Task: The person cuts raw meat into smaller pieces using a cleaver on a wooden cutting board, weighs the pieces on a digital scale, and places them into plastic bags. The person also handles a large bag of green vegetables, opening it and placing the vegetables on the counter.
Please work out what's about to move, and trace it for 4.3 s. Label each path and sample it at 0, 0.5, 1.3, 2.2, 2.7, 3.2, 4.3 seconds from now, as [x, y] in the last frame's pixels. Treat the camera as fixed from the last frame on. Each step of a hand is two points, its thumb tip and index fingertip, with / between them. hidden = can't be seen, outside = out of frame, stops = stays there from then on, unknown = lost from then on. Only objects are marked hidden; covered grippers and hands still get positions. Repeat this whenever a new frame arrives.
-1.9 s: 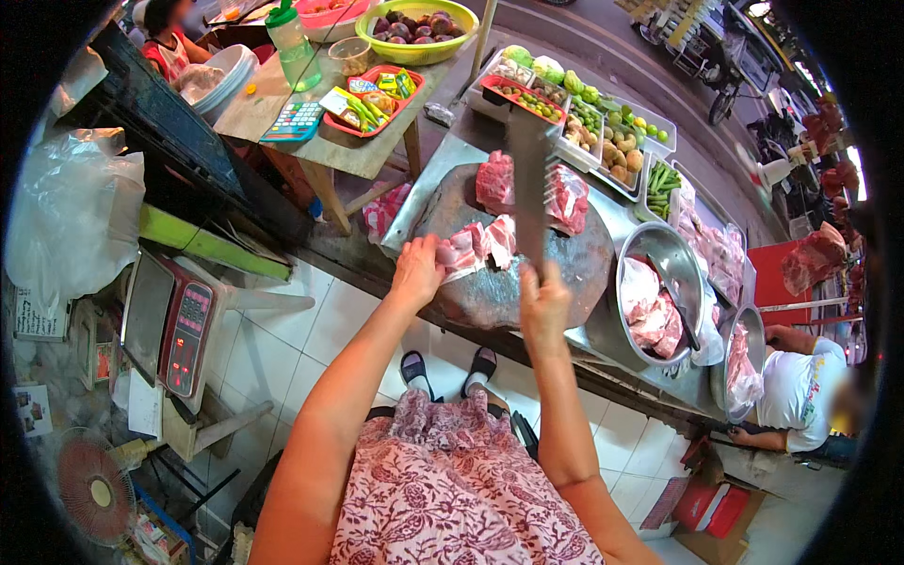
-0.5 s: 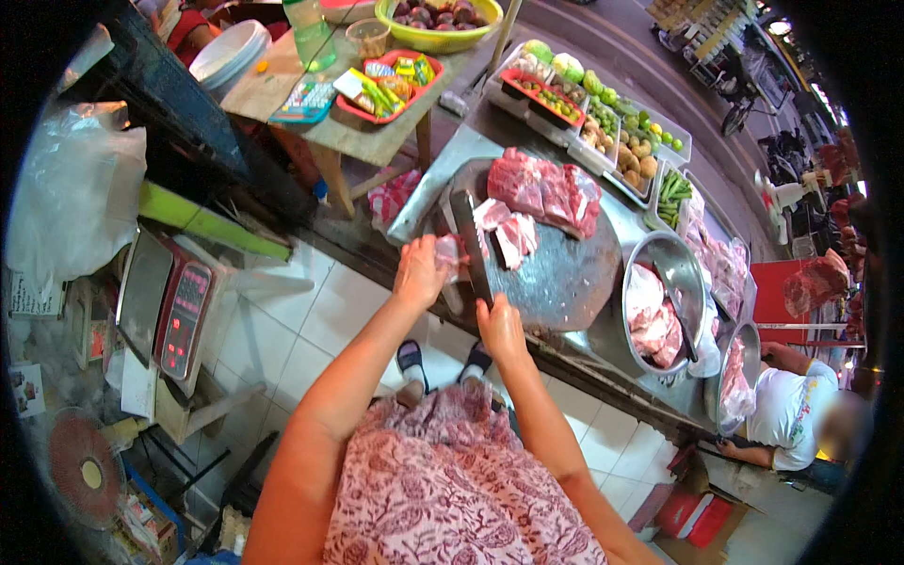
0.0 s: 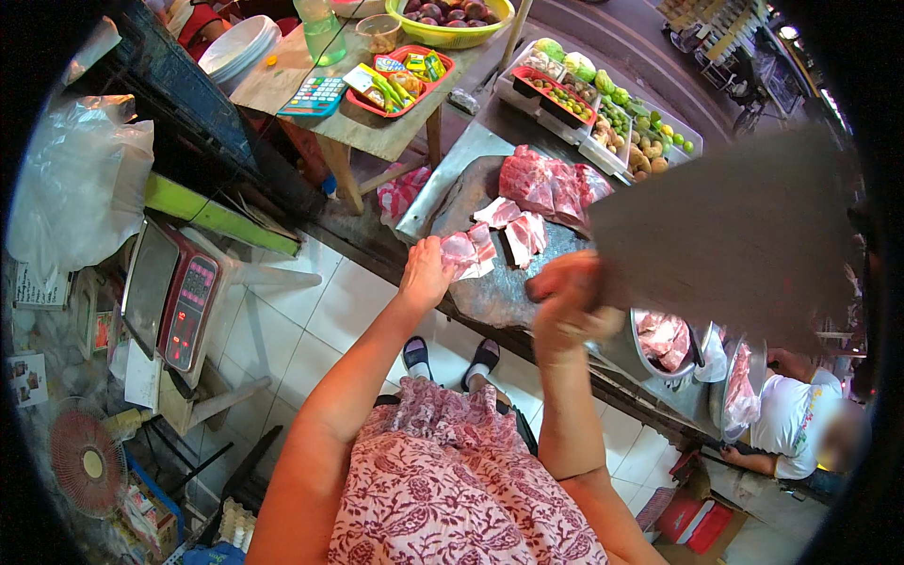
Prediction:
steel cleaver: [720, 240] [489, 267] [506, 218] [477, 258] [468, 251] [539, 210] [535, 297]
small chunk of raw pork: [460, 253] [430, 264] [457, 255] [453, 265] [462, 295] [449, 293] [565, 270]
left hand: [450, 266]/[438, 245] [429, 273]/[423, 258] [445, 263]/[434, 246] [450, 271]/[441, 258] [456, 307]/[452, 296] [437, 304]/[436, 296] [479, 288]/[487, 265]
right hand: [555, 265]/[550, 269] [497, 323]/[509, 329] [505, 286]/[515, 286] [503, 305]/[512, 310] [484, 310]/[496, 313] [529, 308]/[536, 311] [540, 360]/[550, 366]

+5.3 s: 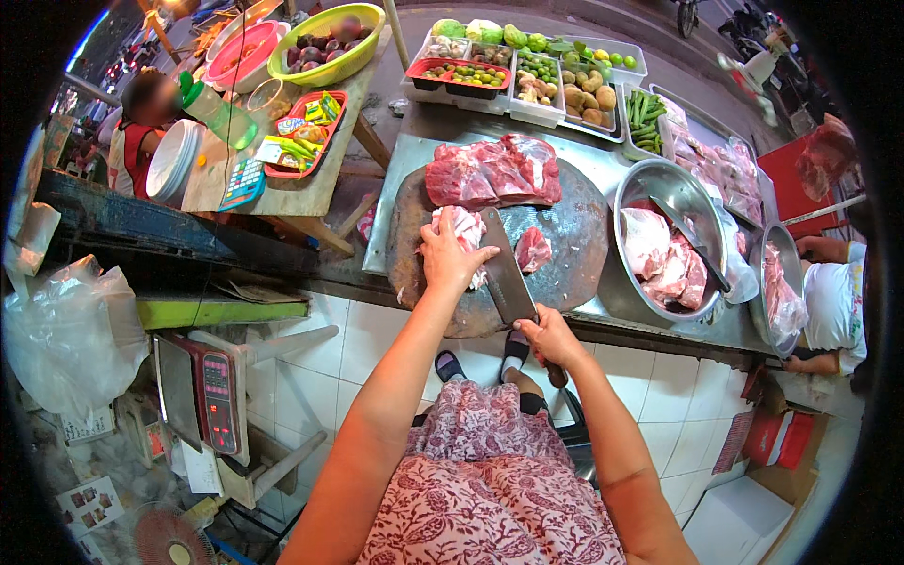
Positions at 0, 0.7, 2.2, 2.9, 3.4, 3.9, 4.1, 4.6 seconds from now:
steel cleaver: [506, 271] [428, 304] [487, 276] [469, 259] [456, 247] stops
bunch of chopped pork pieces: [460, 233] [325, 240] [184, 415] stops
left hand: [492, 254]/[447, 207] [371, 228]/[324, 213] [273, 375]/[269, 370] [326, 358]/[326, 349] [349, 349]/[346, 343] [337, 341]/[340, 329] [334, 333]/[337, 321] [332, 330]/[336, 320]
right hand: [516, 323]/[519, 323] [443, 306]/[447, 302] [498, 319]/[502, 306] [369, 303]/[361, 293] [375, 260]/[377, 257] [379, 252]/[374, 250] stops

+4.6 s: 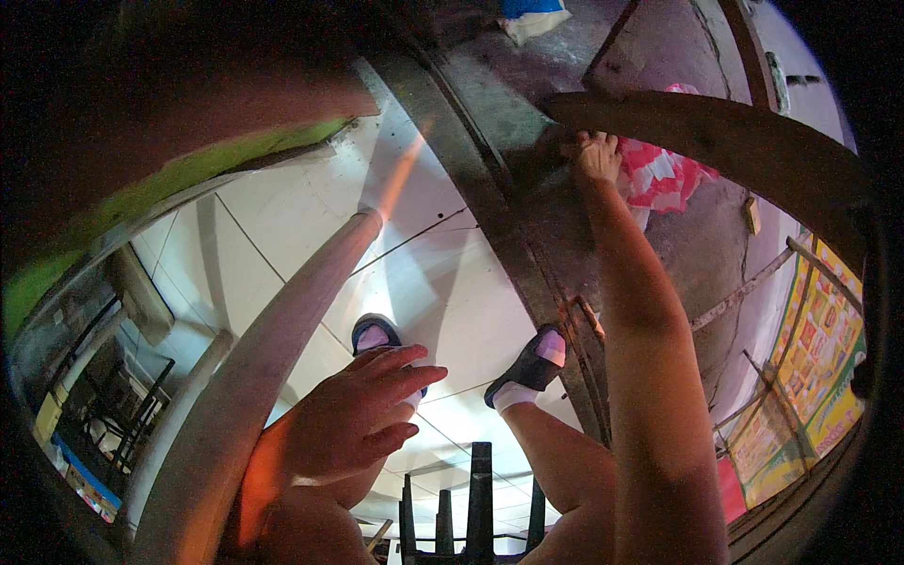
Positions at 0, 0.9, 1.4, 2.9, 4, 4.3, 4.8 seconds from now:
fatty slice of pork: [573, 147] [454, 477] hidden hidden hidden hidden hidden
left hand: [419, 431]/[441, 372] [441, 457]/[447, 433] unknown
right hand: [571, 146]/[582, 137] [497, 441]/[518, 417] outside outside outside outside outside

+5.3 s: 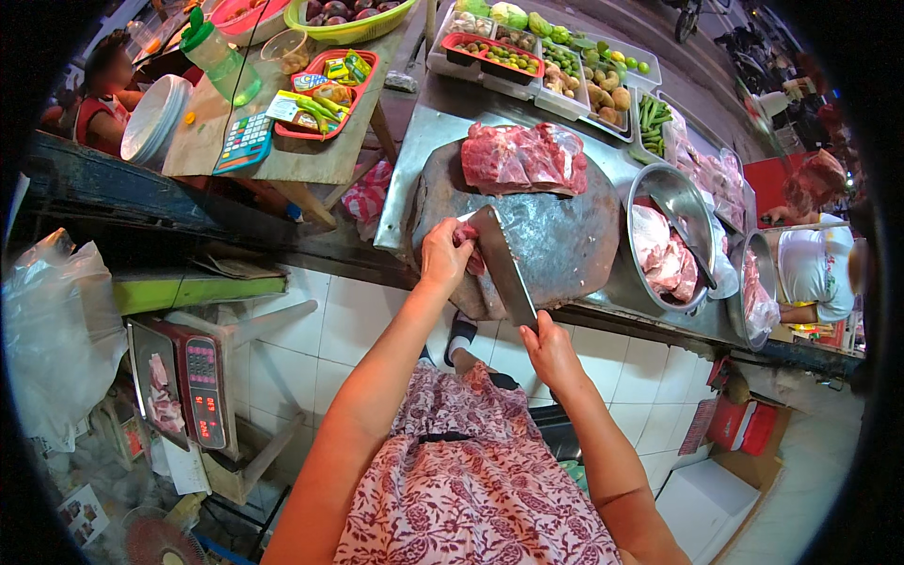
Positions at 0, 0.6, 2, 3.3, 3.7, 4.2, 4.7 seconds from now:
steel cleaver: [501, 264] [498, 295] [518, 231] stops
small chunk of raw pork: [469, 247] [468, 244] [449, 254] [471, 248] stops
handful of red meat scraps: hidden hidden [702, 239] [581, 222] [581, 222] [581, 222] hidden
small pork morsel: hidden hidden hidden hidden [550, 176] [235, 360] [164, 400]
left hand: [472, 241]/[465, 234] [454, 245]/[451, 220] [470, 292]/[454, 262] [580, 211]/[577, 199] [560, 182]/[556, 171] [231, 360]/[224, 355] [181, 394]/[180, 392]
right hand: [522, 328]/[536, 329] [528, 328]/[540, 326] [702, 240]/[705, 235] [597, 272]/[597, 269] [614, 270]/[613, 264] [602, 222]/[600, 219] [573, 227]/[572, 223]

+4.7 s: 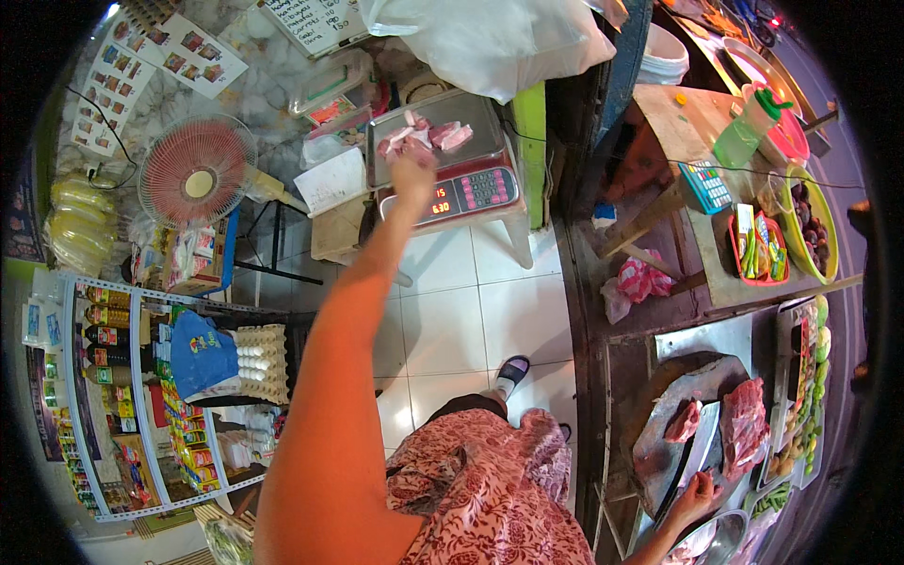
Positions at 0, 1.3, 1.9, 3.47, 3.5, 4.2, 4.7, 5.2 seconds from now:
small pork morsel: hidden hidden [591, 283] hidden hidden [412, 112] stops
left hand: [432, 164]/[432, 162] [642, 487]/[646, 488] [591, 269]/[592, 260] [554, 293]/[564, 290] [583, 323]/[594, 314] [518, 347]/[512, 346] [369, 287]/[370, 287] [409, 233]/[417, 224]
right hand: [697, 479]/[699, 477] [693, 490]/[699, 480] [654, 387]/[671, 365] [598, 332]/[585, 319] [616, 332]/[593, 316] [774, 353]/[775, 346] [742, 148]/[756, 148] [647, 52]/[654, 58]

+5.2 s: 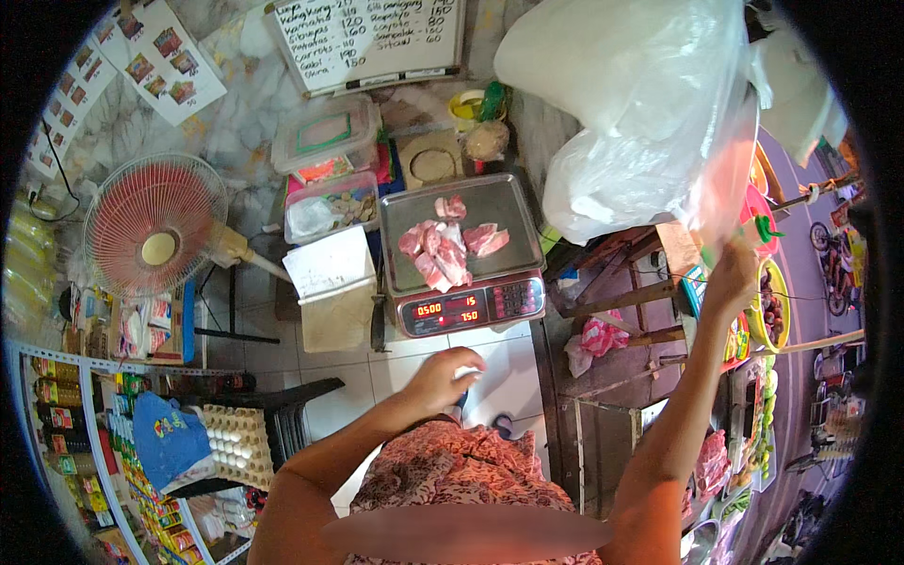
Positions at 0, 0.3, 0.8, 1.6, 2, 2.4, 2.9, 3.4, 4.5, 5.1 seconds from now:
steel cleaver: [678, 485] [678, 485] [678, 485] [678, 485] [678, 485] [678, 485] [678, 485] [678, 485] [682, 529] [667, 521]
small chunk of raw pork: [668, 471] [668, 471] [668, 471] [668, 471] [668, 471] [668, 471] [668, 471] [668, 471] [687, 505] [682, 510]
small clear plastic bag: [727, 184] [565, 422] [611, 402] [631, 436] [609, 449] [566, 414] [605, 468] [619, 486] [652, 524] [632, 461]
left hand: [477, 377]/[483, 366] [552, 429]/[581, 366] [567, 350]/[574, 351] [629, 403]/[629, 404] [600, 429]/[608, 424] [563, 369]/[563, 367] [605, 445]/[599, 443] [634, 470]/[641, 463] [678, 513]/[687, 497] [638, 458]/[645, 443]
right hand: [727, 241]/[726, 241] [551, 422]/[555, 418] [638, 385]/[636, 397] [688, 477]/[687, 477] [715, 500]/[721, 493] unknown

